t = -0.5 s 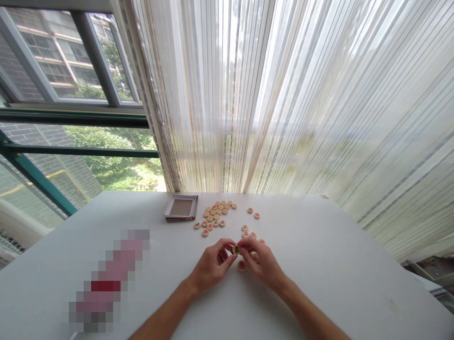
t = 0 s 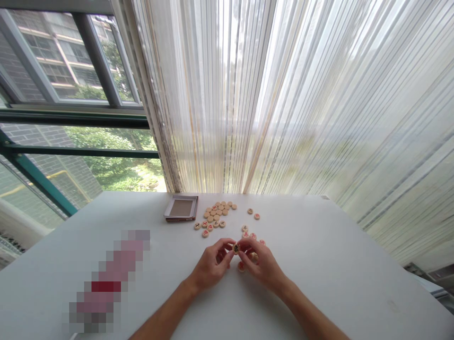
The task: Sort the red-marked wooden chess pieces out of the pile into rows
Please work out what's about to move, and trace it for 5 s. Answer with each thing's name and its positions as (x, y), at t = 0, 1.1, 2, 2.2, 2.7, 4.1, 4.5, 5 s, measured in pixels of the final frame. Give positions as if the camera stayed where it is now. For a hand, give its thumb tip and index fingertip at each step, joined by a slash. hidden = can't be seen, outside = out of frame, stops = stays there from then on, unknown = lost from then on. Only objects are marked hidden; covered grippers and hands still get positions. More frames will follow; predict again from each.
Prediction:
right hand: (241, 252)/(238, 249) (237, 257)/(236, 255) (240, 253)/(237, 248) (240, 251)/(237, 248) (241, 252)/(239, 251) (241, 252)/(237, 247) (245, 247)/(242, 241) (269, 224)/(266, 223)

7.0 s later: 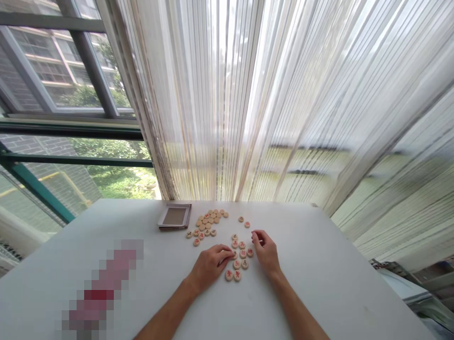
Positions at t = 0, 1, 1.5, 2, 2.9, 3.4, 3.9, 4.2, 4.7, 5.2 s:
left hand: (229, 257)/(237, 255) (223, 259)/(239, 254) (222, 264)/(239, 264) (220, 259)/(237, 251) (223, 258)/(240, 247) (221, 262)/(240, 258) (222, 265)/(240, 266) (222, 266)/(240, 266) (221, 266)/(239, 266) (219, 270)/(239, 271)
right hand: (254, 233)/(252, 234) (250, 238)/(250, 234) (245, 250)/(246, 241) (248, 241)/(245, 239) (246, 241)/(244, 239) (247, 250)/(246, 238) (248, 260)/(245, 240) (249, 260)/(245, 240) (248, 260)/(245, 241) (249, 252)/(247, 240)

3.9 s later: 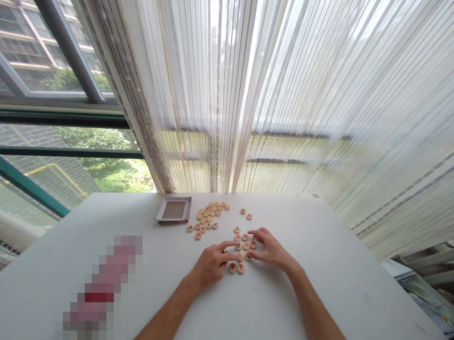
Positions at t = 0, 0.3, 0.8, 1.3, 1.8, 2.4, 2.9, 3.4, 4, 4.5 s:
red-marked round wooden chess piece: (249, 216) (249, 216) (249, 216) (249, 216) (249, 216) (249, 216) (249, 216) (249, 217) (232, 249) (222, 294)
left hand: (224, 258)/(243, 259) (225, 260)/(243, 260) (224, 260)/(242, 259) (222, 264)/(242, 264) (221, 266)/(241, 269) (219, 249)/(232, 248) (219, 241)/(225, 235) (222, 241)/(226, 237) (230, 246)/(233, 246) (222, 294)/(227, 285)
right hand: (251, 253)/(248, 233) (251, 253)/(248, 233) (251, 253)/(248, 234) (252, 245)/(249, 233) (254, 243)/(250, 233) (255, 243)/(249, 233) (256, 227)/(255, 222) (248, 218)/(248, 217) (234, 254)/(234, 247) (224, 302)/(223, 287)

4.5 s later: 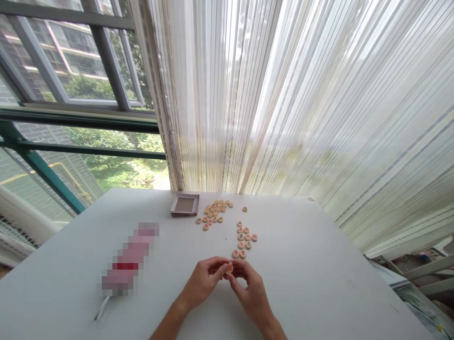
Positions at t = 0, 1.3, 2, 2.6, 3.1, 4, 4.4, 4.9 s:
red-marked round wooden chess piece: (229, 268) (226, 271) (226, 273) (225, 279) (227, 276) (225, 273) stops
left hand: (229, 266)/(233, 263) (225, 275)/(228, 265) (227, 277)/(229, 267) (229, 284)/(231, 275) (228, 281)/(230, 272) (225, 275)/(227, 267) (227, 275)/(224, 272) (222, 269)/(225, 269)
right hand: (231, 274)/(230, 263) (230, 276)/(228, 268) (232, 275)/(229, 270) (230, 277)/(231, 279) (232, 275)/(230, 275) (229, 277)/(227, 271) stops

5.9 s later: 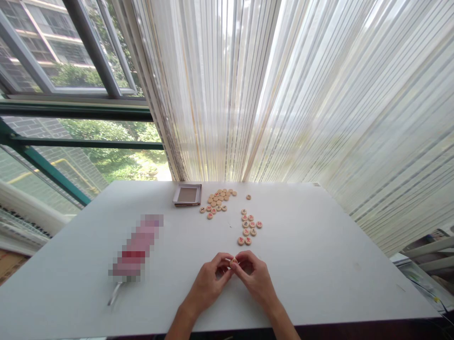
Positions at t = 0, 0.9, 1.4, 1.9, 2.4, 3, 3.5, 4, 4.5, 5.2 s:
red-marked round wooden chess piece: (232, 262) (232, 261) (232, 260) (232, 260) (232, 263) (231, 260) (235, 262) (234, 267) (238, 260) (237, 221)
left hand: (234, 268)/(235, 260) (233, 268)/(234, 258) (231, 264)/(234, 253) (234, 262)/(233, 258) (234, 262)/(233, 264) (229, 258)/(233, 256) (235, 267)/(236, 257) (237, 273)/(237, 264) (242, 267)/(241, 260) (240, 221)/(236, 220)
right hand: (234, 263)/(235, 262) (237, 264)/(235, 261) (238, 264)/(234, 258) (236, 266)/(233, 261) (236, 267)/(231, 263) (238, 264)/(234, 260) (240, 263)/(235, 260) (236, 265)/(239, 267) (245, 261)/(240, 258) (249, 256)/(245, 253)

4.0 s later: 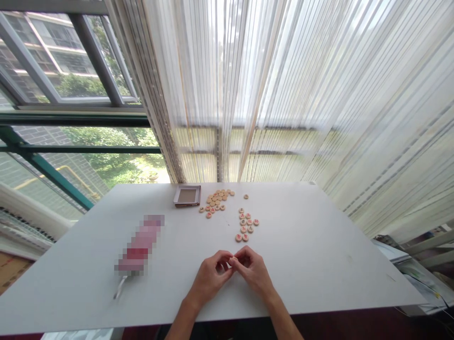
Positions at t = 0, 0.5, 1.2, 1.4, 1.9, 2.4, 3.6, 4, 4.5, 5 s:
red-marked round wooden chess piece: (231, 261) (235, 253) (234, 218) (234, 221) stops
left hand: (234, 266)/(234, 258) (238, 259)/(238, 254) (237, 218)/(233, 217) (238, 218)/(235, 219) (233, 216)/(233, 219) (234, 223)/(235, 220) (237, 224)/(237, 222) (235, 222)/(236, 218) (224, 208)/(226, 204) (230, 207)/(231, 203)
right hand: (233, 258)/(236, 261) (241, 254)/(237, 252) (245, 249)/(241, 248) (244, 249)/(241, 248) (243, 250)/(240, 249) (263, 208)/(261, 208) stops

